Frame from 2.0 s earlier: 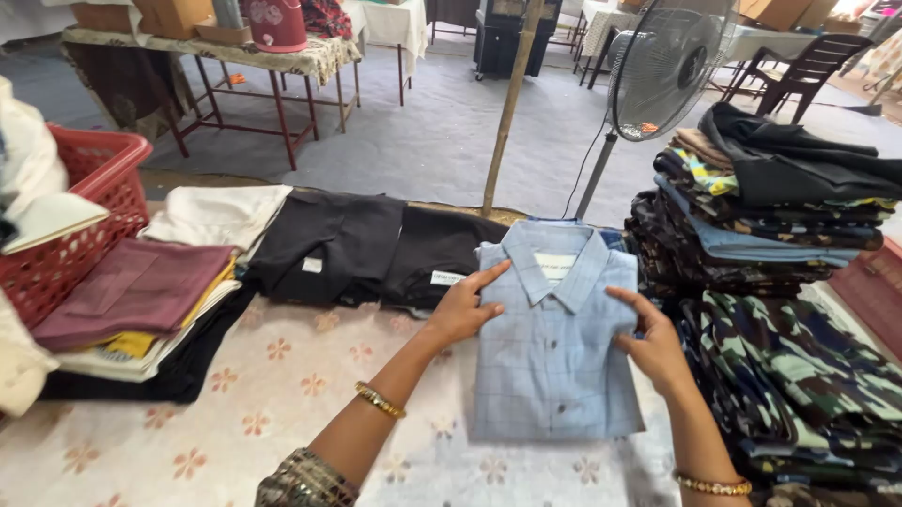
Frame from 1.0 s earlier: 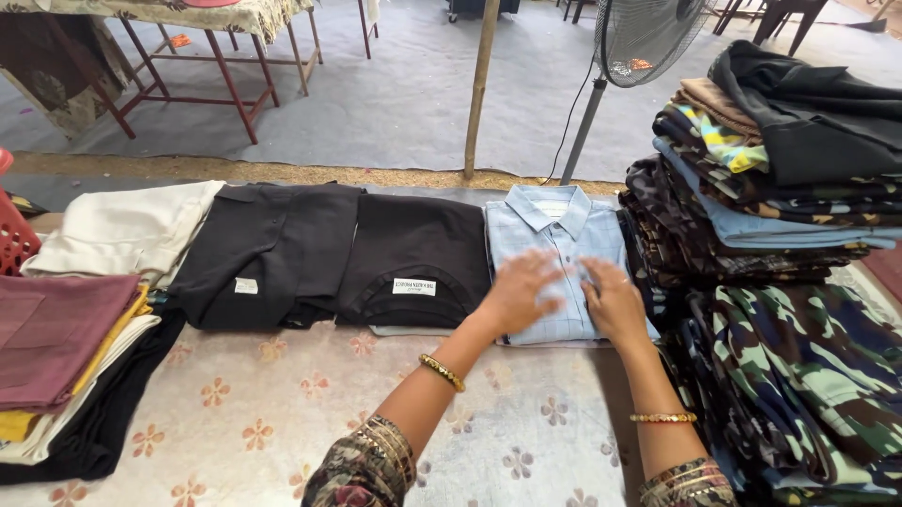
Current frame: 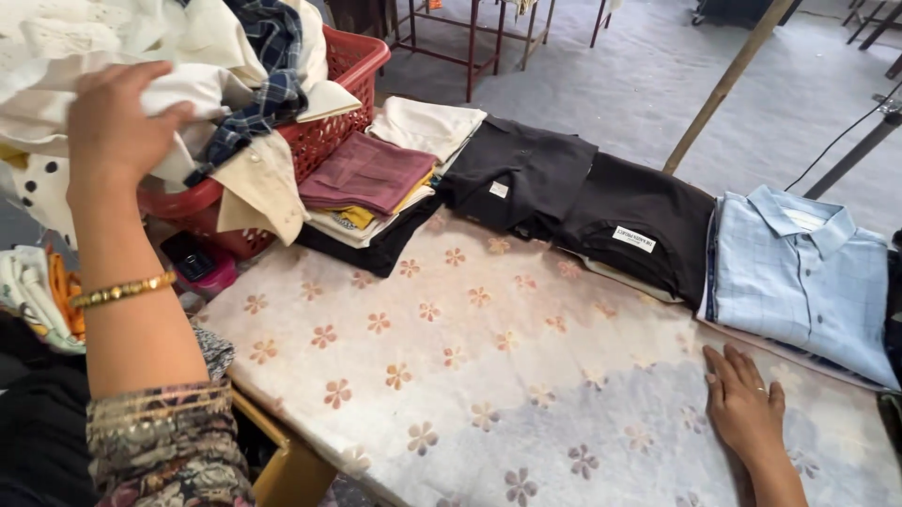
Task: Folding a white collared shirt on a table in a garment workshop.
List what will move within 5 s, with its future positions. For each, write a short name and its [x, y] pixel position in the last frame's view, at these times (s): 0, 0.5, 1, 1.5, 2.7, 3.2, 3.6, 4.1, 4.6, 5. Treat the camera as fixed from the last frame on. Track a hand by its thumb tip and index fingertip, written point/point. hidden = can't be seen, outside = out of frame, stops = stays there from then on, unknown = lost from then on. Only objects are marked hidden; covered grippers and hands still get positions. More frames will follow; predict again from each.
white collared shirt: [176, 106] [163, 120] [284, 168] [473, 325] [597, 347] [604, 350] [591, 369] [576, 371] [531, 375] [542, 363]
left hand: [194, 111]/[162, 72] [112, 100]/[61, 116] [594, 187]/[568, 198] outside [438, 241]/[468, 227] [512, 293]/[479, 247] [566, 429]/[572, 409] [524, 480]/[544, 464] [432, 329]/[425, 266] [406, 273]/[400, 270]
right hand: [709, 378]/[709, 348] [705, 374]/[704, 345] [694, 373]/[693, 345] [636, 408]/[639, 374] [694, 389]/[713, 326] [528, 456]/[521, 433] [684, 361]/[698, 336] [722, 380]/[743, 369] [689, 347]/[691, 315] [733, 327]/[736, 306]

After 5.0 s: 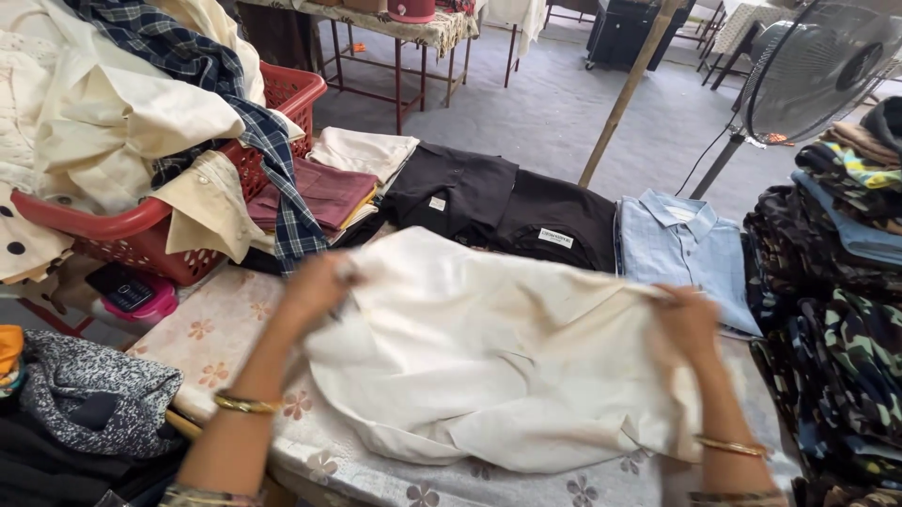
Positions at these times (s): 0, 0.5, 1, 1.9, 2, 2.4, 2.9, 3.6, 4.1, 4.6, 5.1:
white collared shirt: [500, 352] [557, 388] [518, 402] [553, 285] [554, 286] [543, 294] [543, 291] [529, 340] [533, 370] [519, 356] [526, 356]
left hand: [369, 278]/[362, 276] [343, 293]/[357, 287] [396, 373]/[414, 357] [358, 232]/[370, 225] [333, 274]/[367, 257] [460, 259]/[449, 244] [421, 242]/[418, 224] [458, 298]/[436, 264] [338, 427]/[363, 422] [416, 232]/[419, 209] [453, 293]/[461, 284]
right hand: [654, 304]/[654, 286] [804, 415]/[789, 403] [653, 452]/[643, 437] [722, 415]/[710, 382] [692, 466]/[674, 429] [651, 434]/[653, 370] [684, 432]/[682, 408] [631, 423]/[632, 389] outside [649, 315]/[648, 285] [635, 285]/[616, 249]

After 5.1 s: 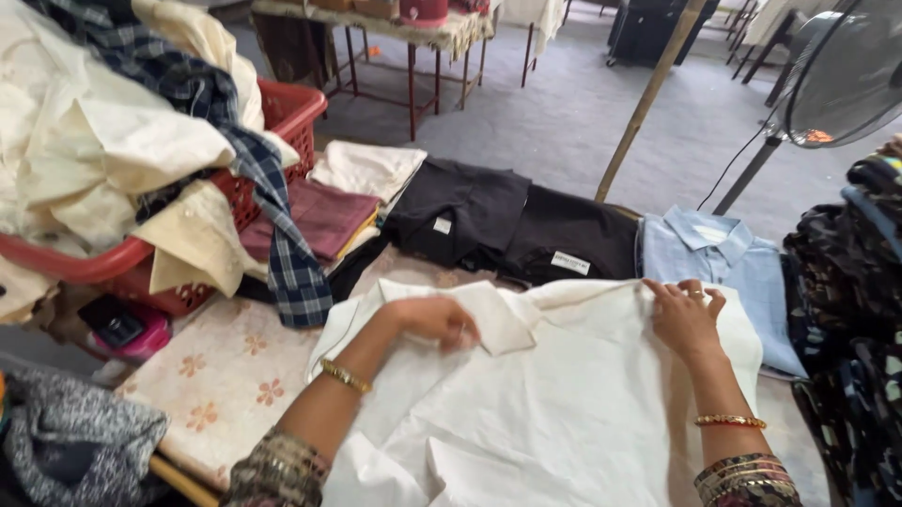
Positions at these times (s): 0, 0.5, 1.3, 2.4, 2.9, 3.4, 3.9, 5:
white collared shirt: [543, 401] [538, 406] [527, 407] [560, 372] [540, 356] [538, 355] [531, 370] [533, 368]
left hand: [463, 331]/[472, 320] [453, 269]/[460, 274] [438, 347]/[463, 295] [421, 219]/[429, 209] [460, 270]/[456, 227] [406, 290]/[403, 259] [390, 310]/[387, 269] [418, 354]/[415, 314]
right hand: [664, 322]/[642, 282] [638, 345]/[625, 308] [697, 337]/[689, 310] [785, 300]/[786, 295] [626, 372]/[634, 312] [737, 299]/[767, 260] [711, 468]/[749, 422] [688, 419]/[717, 390]

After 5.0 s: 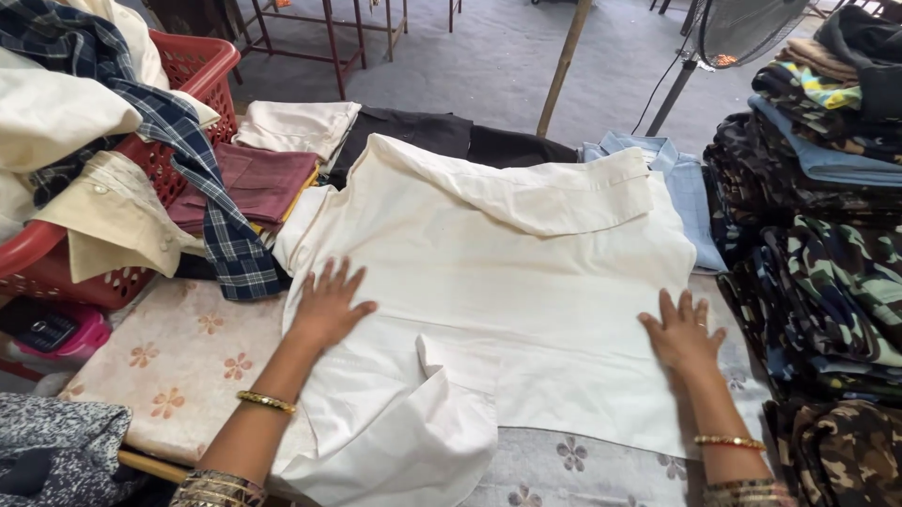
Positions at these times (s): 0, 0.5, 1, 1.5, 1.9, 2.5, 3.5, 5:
white collared shirt: [486, 296] [492, 298] [511, 305] [527, 268] [518, 268] [510, 270] [509, 302] [520, 300]
left hand: [373, 302]/[363, 264] [373, 314]/[370, 274] [382, 496]/[376, 445] [405, 125]/[392, 105] [345, 328]/[329, 274] [327, 302]/[313, 285] [338, 291]/[326, 279] [391, 261]/[383, 253]
right hand: [627, 316]/[649, 286] [656, 345]/[673, 314] [685, 382]/[699, 349] [692, 376]/[705, 350] [724, 399]/[710, 364] [714, 339]/[725, 343] [699, 363]/[703, 328] [614, 350]/[613, 321]

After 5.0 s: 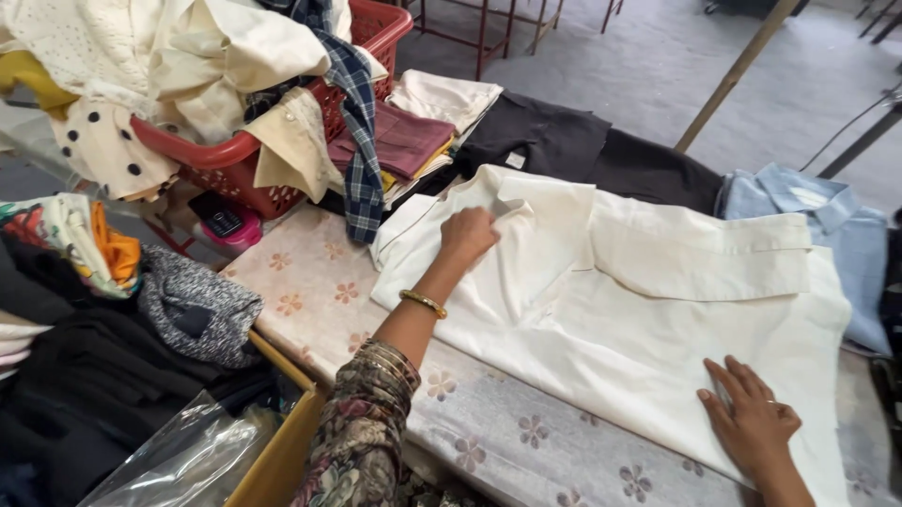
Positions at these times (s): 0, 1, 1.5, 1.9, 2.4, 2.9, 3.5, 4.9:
white collared shirt: [613, 310] [593, 294] [591, 294] [584, 296] [592, 302] [596, 299] [596, 305] [583, 299]
left hand: [498, 235]/[492, 226] [535, 335]/[556, 301] [470, 316]/[484, 278] [509, 356]/[527, 321] [540, 190]/[544, 170] [565, 190]/[570, 173] [612, 390]/[638, 342] [436, 292]/[446, 296]
right hand: [703, 394]/[711, 364] [656, 407]/[661, 364] [767, 450]/[799, 423] [660, 424]/[675, 382] [742, 432]/[773, 402] [740, 431]/[768, 403] [742, 436]/[772, 407] [796, 463]/[804, 441]

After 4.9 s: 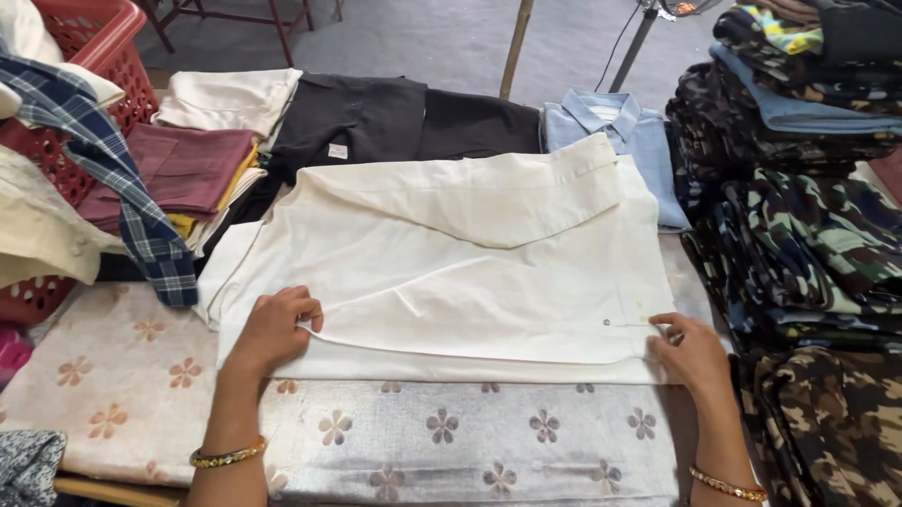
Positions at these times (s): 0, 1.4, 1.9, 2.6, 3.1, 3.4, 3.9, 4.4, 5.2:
white collared shirt: [451, 275] [485, 266] [463, 274] [445, 310] [435, 315] [449, 313] [447, 315] [437, 338] [436, 356]
left hand: [298, 328]/[311, 328] [269, 343]/[253, 323] [244, 333]/[240, 312] [384, 352]/[389, 323] [337, 343]/[330, 296] [377, 234]/[373, 199] [377, 218]/[370, 211] [336, 291]/[335, 282] [319, 309]/[301, 249]
right hand: [657, 341]/[658, 320] [635, 318]/[655, 288] [651, 344]/[685, 316] [582, 388]/[582, 339] [622, 349]/[624, 309] [586, 243]/[600, 194] [623, 255]/[617, 218] [600, 267]/[595, 221] [654, 300]/[656, 298]

